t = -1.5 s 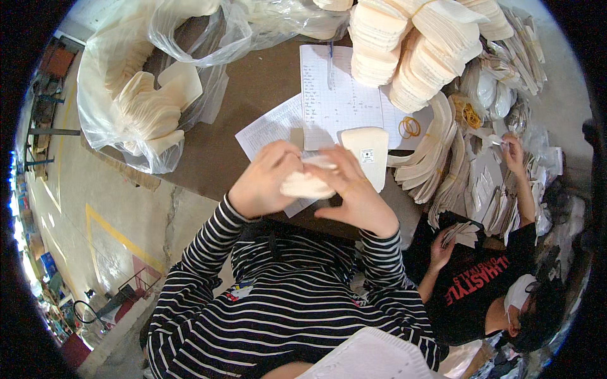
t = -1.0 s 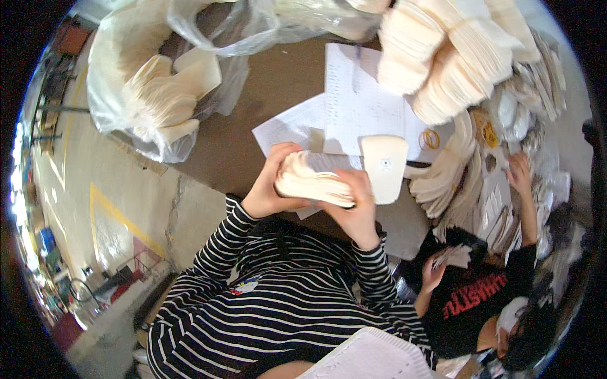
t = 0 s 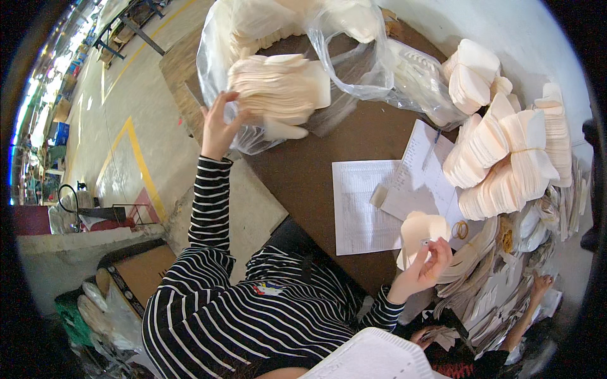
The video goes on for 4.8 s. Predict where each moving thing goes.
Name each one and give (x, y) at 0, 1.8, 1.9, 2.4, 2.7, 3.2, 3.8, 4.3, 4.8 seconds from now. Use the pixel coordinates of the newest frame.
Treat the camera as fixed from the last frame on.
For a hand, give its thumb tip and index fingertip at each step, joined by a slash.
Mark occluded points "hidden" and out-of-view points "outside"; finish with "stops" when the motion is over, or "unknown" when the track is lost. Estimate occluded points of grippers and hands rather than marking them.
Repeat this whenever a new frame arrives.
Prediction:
thick stack of cream fabric pieces: (270, 87) (415, 221) (415, 218) (388, 204) (390, 218) (397, 252) (409, 246) (442, 257) (435, 252)
left hand: (245, 111)/(238, 95) (293, 118)/(281, 81) (307, 133)/(298, 91) (377, 214)/(373, 177) (374, 210)/(380, 195) (382, 225)/(390, 226) (392, 244)/(392, 210) (425, 283)/(424, 243) (417, 266)/(408, 235)
right hand: (425, 248)/(433, 241) (413, 242)/(433, 227) (412, 241)/(434, 226) (379, 247)/(412, 222) (387, 243)/(418, 225) (451, 274)/(477, 264) (431, 269)/(449, 231) (445, 275)/(466, 253) (468, 290)/(459, 265)

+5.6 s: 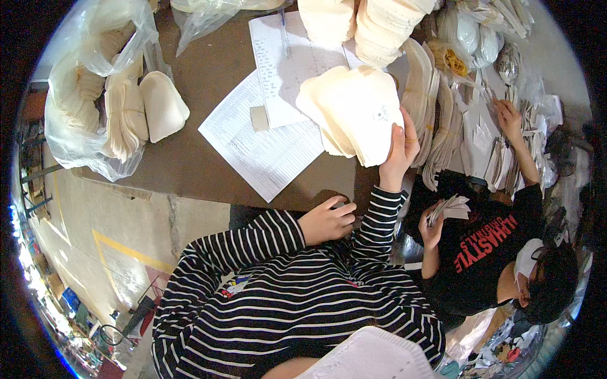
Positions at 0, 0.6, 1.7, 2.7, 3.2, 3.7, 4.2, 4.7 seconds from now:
small stack of cream fabric pieces: (331, 171) (291, 151) (278, 157) (276, 164) (266, 169) (266, 179) (247, 173) (215, 169)
left hand: (341, 231)/(350, 225) (285, 186)/(293, 171) (272, 172)/(249, 135) (255, 173)/(241, 160) (253, 176)/(243, 163) (255, 184)/(262, 166) (233, 166)/(226, 152) (268, 173)/(249, 134)
right hand: (395, 123)/(397, 107) (381, 139)/(400, 128) (299, 181)/(303, 151) (302, 172)/(302, 153) (299, 174)/(292, 157) (297, 188)/(290, 171) (302, 144)/(308, 113) (291, 174)/(285, 159)

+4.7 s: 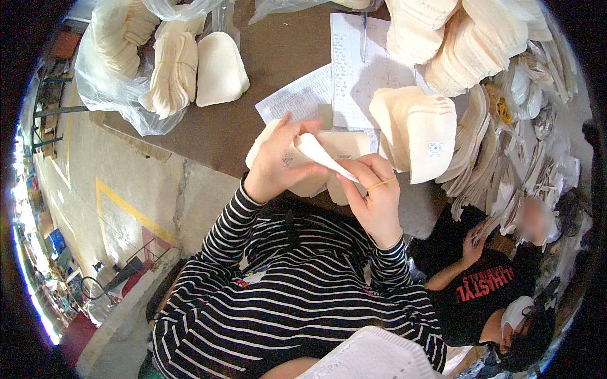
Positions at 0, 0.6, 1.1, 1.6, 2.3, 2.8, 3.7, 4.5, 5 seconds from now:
small stack of cream fabric pieces: (266, 152) (290, 166) (288, 158) (285, 160) (287, 166) (331, 156) (325, 173) (302, 138) (302, 138)
left hand: (319, 169)/(312, 125) (268, 157)/(267, 148) (266, 146)/(257, 127) (263, 147)/(257, 126) (273, 163)/(272, 129) (304, 162)/(312, 140) (306, 175)/(300, 143) (271, 124)/(260, 101) (370, 202)/(377, 159)
right hand: (345, 176)/(344, 160) (321, 189)/(324, 169) (366, 175)/(370, 158) (306, 165)/(307, 141) (299, 187)/(306, 156) (353, 168)/(355, 139) (351, 188)/(356, 171) (422, 148)/(449, 141) (383, 203)/(396, 192)

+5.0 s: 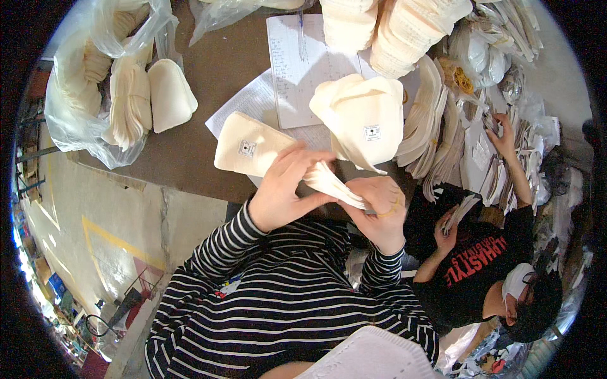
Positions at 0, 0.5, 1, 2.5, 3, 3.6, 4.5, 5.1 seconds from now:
thin batch of cream fabric pieces: (332, 185) (324, 198) (323, 203) (254, 159) hidden hidden hidden hidden
thin batch of cream fabric pieces: hidden hidden hidden hidden hidden hidden (345, 193) (346, 206)
left hand: (329, 199)/(326, 155) (308, 205)/(305, 181) (303, 208)/(311, 190) (233, 144)/(226, 123) (233, 142)/(223, 122) (260, 151)/(251, 119) (337, 202)/(329, 179) (336, 204)/(336, 178)
right hand: (343, 197)/(352, 184) (344, 212)/(355, 190) (339, 210)/(344, 198) (290, 168)/(294, 149) (268, 176)/(283, 135) (365, 141)/(409, 119) (358, 206)/(377, 181) (348, 215)/(370, 193)

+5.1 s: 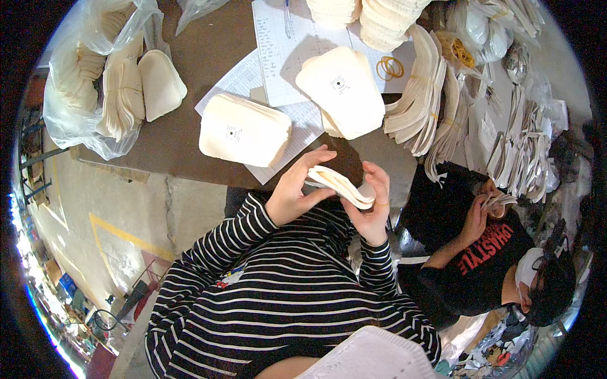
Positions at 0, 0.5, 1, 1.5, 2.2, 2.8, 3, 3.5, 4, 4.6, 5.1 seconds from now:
thick stack of cream fabric pieces: (341, 91) (341, 91) (341, 91) (341, 91) (341, 91) (341, 91) (341, 91) (341, 91) (341, 91) (339, 117) (353, 139)
thin batch of cream fabric pieces: (341, 186) (347, 181) (344, 173) (345, 168) (355, 191) (244, 146) (243, 141) hidden hidden hidden hidden
left hand: (330, 184)/(330, 156) (333, 193)/(326, 147) (325, 179)/(327, 154) (314, 189)/(324, 171) (326, 192)/(336, 181) (212, 141)/(205, 121) (213, 138)/(202, 114) (239, 169)/(251, 106) (249, 161)/(252, 96) (300, 178)/(286, 111) (340, 165)/(329, 130)
right hand: (345, 196)/(366, 171) (362, 192)/(382, 169) (353, 190)/(375, 156) (359, 182)/(381, 153) (369, 194)/(379, 188) (282, 163)/(288, 134) (277, 157)/(288, 128) (263, 171)/(256, 109) (301, 136)/(328, 82) (357, 153)/(369, 133) (372, 168)/(389, 144)

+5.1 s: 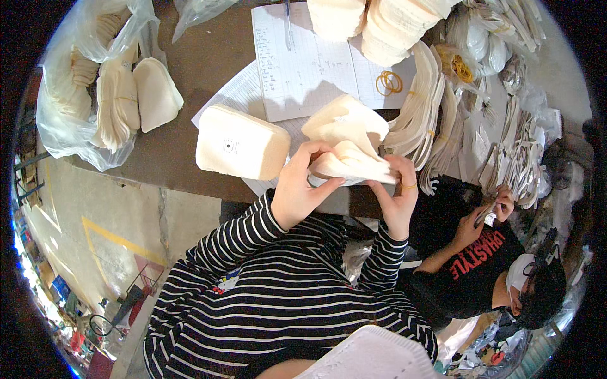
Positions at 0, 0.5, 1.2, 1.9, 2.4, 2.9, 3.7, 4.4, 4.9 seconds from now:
thick stack of cream fabric pieces: (351, 156) (348, 142) (348, 142) (348, 142) (348, 142) (348, 140) (344, 135) stops
small stack of cream fabric pieces: (242, 143) (242, 143) (240, 145) (241, 145) (239, 145) (239, 145) (239, 145) (241, 146) (248, 159)
left hand: (337, 180)/(327, 146) (322, 199)/(329, 186) (207, 142)/(196, 120) (221, 139)/(208, 112) (285, 185)/(270, 143) (341, 177)/(321, 131) (343, 195)/(349, 176) (217, 144)/(204, 120) (229, 157)/(230, 120)
right hand: (368, 182)/(385, 159) (367, 189)/(384, 168) (280, 167)/(285, 140) (263, 160)/(275, 122) (366, 167)/(375, 144) (367, 180)/(372, 156) (378, 201)/(391, 189) (271, 163)/(285, 129) (268, 175)/(285, 129)

